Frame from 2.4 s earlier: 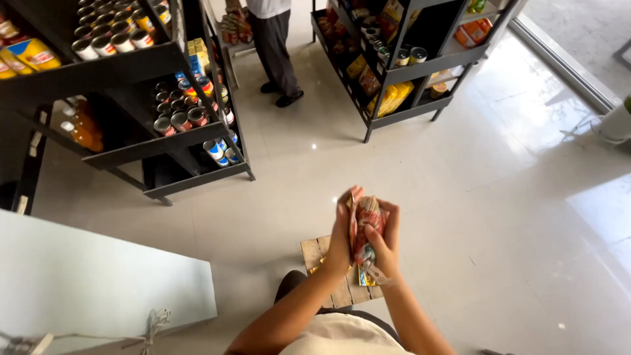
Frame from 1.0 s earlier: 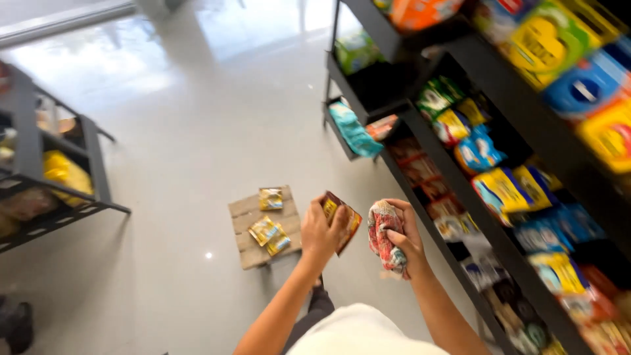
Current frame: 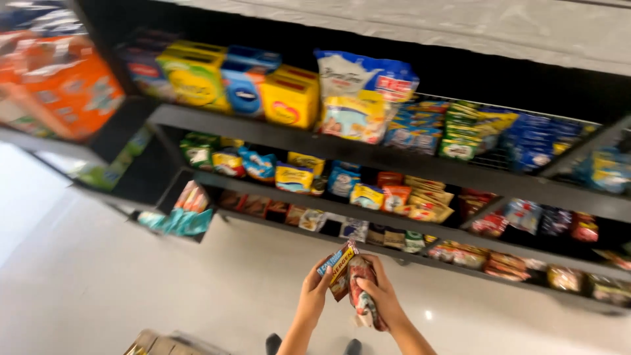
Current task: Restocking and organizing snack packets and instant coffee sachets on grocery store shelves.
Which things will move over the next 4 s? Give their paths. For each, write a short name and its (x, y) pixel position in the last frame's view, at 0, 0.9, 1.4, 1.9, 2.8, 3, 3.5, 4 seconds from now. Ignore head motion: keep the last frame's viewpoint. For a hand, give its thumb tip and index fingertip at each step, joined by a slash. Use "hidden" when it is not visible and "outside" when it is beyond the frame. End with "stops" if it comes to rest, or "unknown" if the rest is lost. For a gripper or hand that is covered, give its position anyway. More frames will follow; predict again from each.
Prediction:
red and white crumpled bundle: (363, 288) (506, 274) outside (570, 271) (554, 219) (556, 233) (483, 259) (329, 344)
brown Energen sachet: (339, 269) (494, 257) (591, 294) (547, 236) (545, 159) (565, 175) (561, 179) hidden
left hand: (329, 269)/(333, 260) (492, 265)/(501, 252) (594, 295)/(594, 284) (541, 229)/(539, 224) (528, 165)/(531, 156) (545, 173)/(543, 166) (463, 256)/(460, 250) (312, 354)/(310, 348)
right hand: (360, 282)/(359, 257) (493, 269)/(532, 262) (628, 317)/outside (558, 257)/(577, 227) (533, 191)/(534, 188) (543, 209)/(535, 205) (478, 271)/(478, 243) (319, 348)/(296, 326)

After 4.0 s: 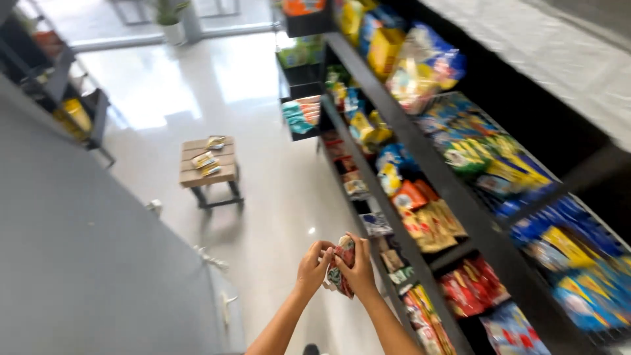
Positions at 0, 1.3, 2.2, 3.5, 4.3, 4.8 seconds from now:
red and white crumpled bundle: (341, 266) (280, 150) (209, 81) (229, 144) (233, 139) (219, 124)
yellow Energen sachet: (215, 143) (215, 143) (215, 143) (215, 143) (190, 122) (177, 91)
left hand: (332, 250)/(334, 249) (245, 172)/(244, 176) (194, 96)/(176, 77) (223, 165)/(219, 169) (214, 156)/(218, 173) (195, 142)/(205, 158)
right hand: (336, 259)/(346, 234) (270, 145)/(272, 144) (205, 82)/(189, 89) (217, 149)/(209, 148) (230, 145)/(219, 150) (217, 129)/(203, 132)

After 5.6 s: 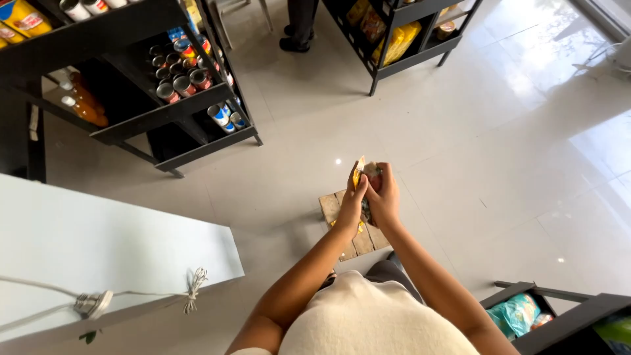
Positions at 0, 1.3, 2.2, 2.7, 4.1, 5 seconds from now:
red and white crumpled bundle: (372, 189) (396, 177) (515, 115) (466, 77) (486, 14) (423, 154)
yellow Energen sachet: (357, 175) (387, 165) (502, 113) (465, 69) (528, 20) (431, 160)
left hand: (364, 176)/(355, 163) (411, 165)/(381, 149) (525, 111)/(493, 105) (488, 70)/(457, 66) (518, 12)/(467, 13) (434, 154)/(403, 163)
right hand: (362, 178)/(372, 167) (399, 163)/(405, 155) (519, 105)/(520, 100) (464, 70)/(460, 68) (479, 5)/outside (411, 159)/(402, 158)

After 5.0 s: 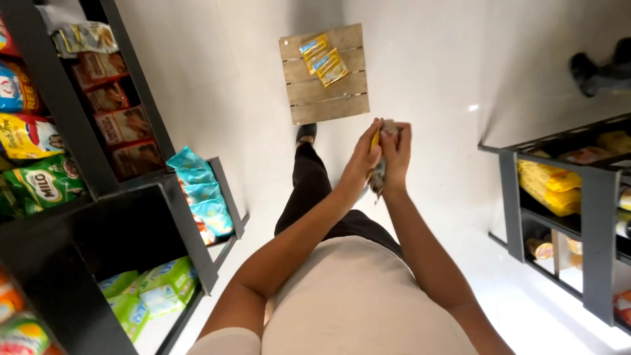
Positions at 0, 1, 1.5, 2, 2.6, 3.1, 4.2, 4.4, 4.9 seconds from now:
red and white crumpled bundle: (384, 153) (361, 151) (371, 147) (368, 147) (397, 339) outside outside outside outside
yellow Energen sachet: (375, 146) (325, 113) stops
yellow Energen sachet: (329, 67) (329, 67) (366, 93) (394, 118) outside outside outside outside outside
left hand: (381, 146)/(381, 121) (333, 114)/(333, 99) (342, 96)/(343, 92) (366, 130)/(366, 133) (407, 337)/(423, 316) outside outside outside outside
right hand: (383, 131)/(388, 127) (375, 138)/(377, 141) (383, 136)/(388, 138) (387, 138)/(393, 141) (403, 345)/(426, 349) outside outside outside outside

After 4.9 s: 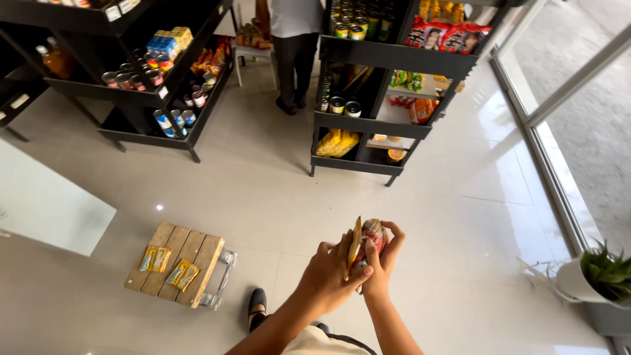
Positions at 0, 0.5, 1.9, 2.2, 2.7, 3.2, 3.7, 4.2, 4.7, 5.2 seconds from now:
red and white crumpled bundle: (370, 247) (349, 245) (343, 249) (341, 247) (321, 232) (271, 188) (223, 111) (174, 83) (176, 96) (167, 141)
yellow Energen sachet: (354, 247) (330, 247) (331, 252) (328, 251) (309, 233) (258, 186) (210, 105) (161, 84) (165, 101) (165, 147)
left hand: (369, 269)/(352, 235) (345, 255)/(333, 224) (348, 269)/(325, 239) (345, 267)/(323, 239) (325, 246)/(305, 224) (273, 191)/(257, 179) (223, 101)/(206, 105) (168, 78)/(156, 88) (166, 93)/(160, 110) (165, 141)/(156, 157)
right hand: (370, 244)/(383, 224) (346, 241)/(358, 216) (339, 246)/(349, 232) (337, 245)/(347, 231) (318, 230)/(329, 217) (267, 186)/(276, 174) (221, 110)/(218, 102) (167, 82)/(162, 80) (169, 97)/(160, 101) (166, 142)/(152, 150)

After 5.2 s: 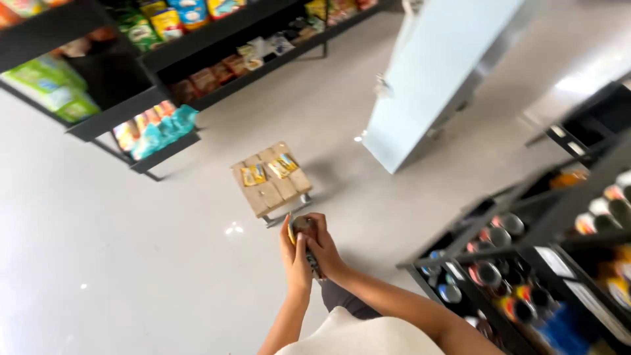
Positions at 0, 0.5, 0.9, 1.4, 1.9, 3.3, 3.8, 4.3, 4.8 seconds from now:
red and white crumpled bundle: (307, 242) (199, 173) (147, 155) (110, 126) (95, 96) (38, 242) (44, 247) (85, 250) (208, 263)
yellow Energen sachet: (292, 233) (178, 174) (124, 156) (84, 127) (72, 93) (31, 226) (38, 231) (80, 234) (211, 249)
left hand: (300, 237)/(292, 217) (186, 177)/(175, 163) (128, 153)/(122, 146) (85, 122)/(81, 122) (71, 87)/(77, 86) (6, 238)/(57, 229) (17, 242)/(55, 241) (61, 244)/(97, 242) (200, 256)/(226, 251)
right hand: (306, 239)/(305, 218) (195, 176)/(190, 153) (137, 155)/(137, 139) (101, 128)/(100, 116) (85, 94)/(90, 83) (41, 236)/(56, 245) (47, 243)/(62, 251) (86, 246)/(103, 253) (206, 263)/(226, 267)

